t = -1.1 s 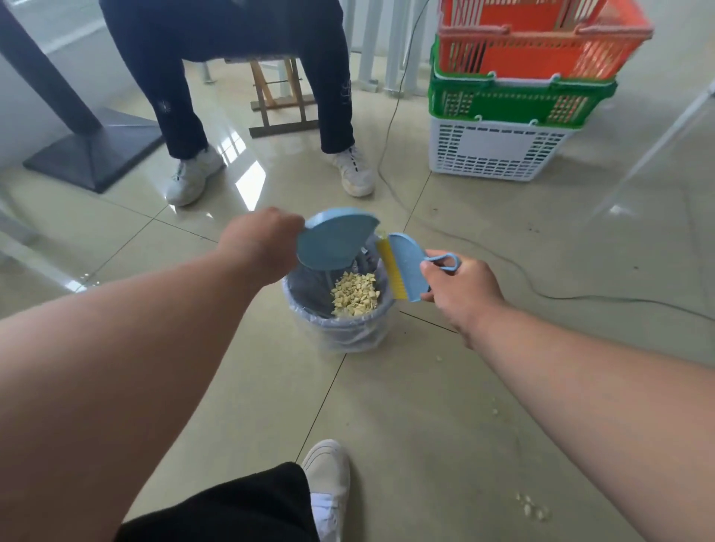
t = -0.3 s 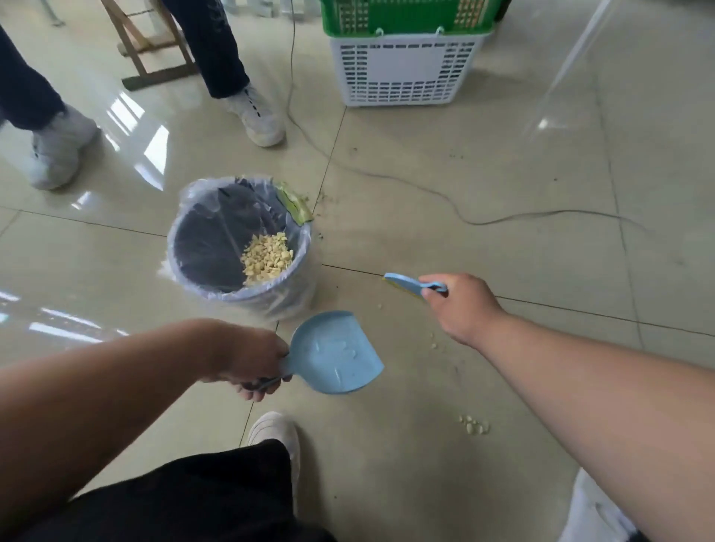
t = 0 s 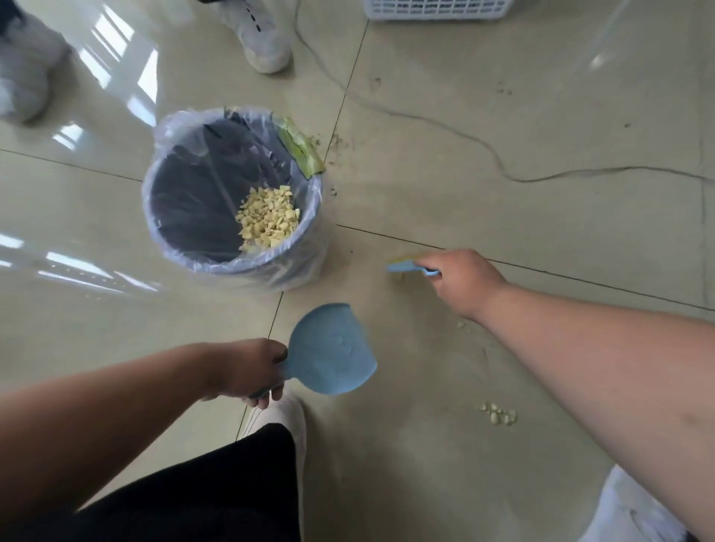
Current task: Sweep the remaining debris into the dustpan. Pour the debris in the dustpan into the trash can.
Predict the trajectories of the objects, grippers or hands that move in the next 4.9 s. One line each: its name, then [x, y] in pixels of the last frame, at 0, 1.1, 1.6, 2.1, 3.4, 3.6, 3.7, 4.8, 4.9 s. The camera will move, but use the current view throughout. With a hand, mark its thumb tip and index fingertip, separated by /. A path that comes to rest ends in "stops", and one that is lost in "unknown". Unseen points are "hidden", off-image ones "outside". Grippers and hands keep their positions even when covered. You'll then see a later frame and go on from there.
small blue dustpan: [330, 350] [417, 352] [419, 354] [431, 393] [407, 393] [399, 387] [398, 388] [355, 112] [276, 80]
blue hand brush with yellow bristles: [408, 268] [514, 340] [547, 376] [504, 400] [483, 379] [525, 398] [497, 407] [473, 103] [419, 75]
small pile of pale debris: [498, 413] [498, 413] [498, 413] [471, 402] [411, 405] [403, 398] [403, 400] [363, 161] [302, 134]
left hand: [294, 371]/[278, 391] [366, 356]/[366, 365] [381, 339]/[377, 348] [387, 378]/[385, 380] [365, 382]/[367, 365] [357, 371]/[360, 357] [355, 382]/[358, 377] [272, 162]/[272, 184] [210, 143]/[210, 168]
right hand: [433, 275]/[419, 277] [534, 381]/[513, 354] [575, 418]/[556, 382] [489, 421]/[493, 415] [495, 400]/[490, 395] [529, 423]/[529, 422] [499, 432]/[499, 424] [573, 99]/[538, 114] [514, 82]/[475, 92]

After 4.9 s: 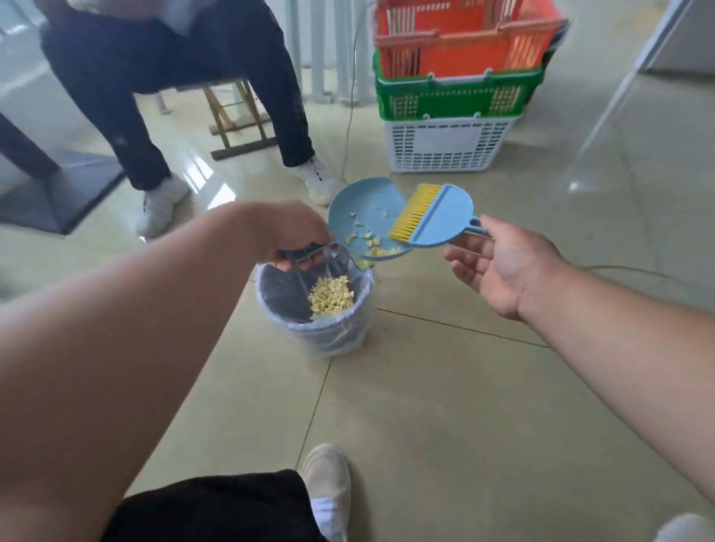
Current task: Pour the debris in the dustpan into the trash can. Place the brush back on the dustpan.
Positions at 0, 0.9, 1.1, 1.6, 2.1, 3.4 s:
small blue dustpan: [366, 218] [315, 249] [346, 226] [589, 195] outside [620, 312]
blue hand brush with yellow bristles: [436, 216] [372, 259] [390, 231] [695, 159] outside [614, 308]
left hand: [329, 246]/[329, 257] [272, 257]/[276, 256] [311, 245]/[311, 263] [532, 252]/[563, 257] outside [634, 388]/[630, 371]
right hand: [481, 219]/[463, 223] [403, 266]/[395, 268] [430, 240]/[418, 244] outside outside [642, 336]/[638, 308]

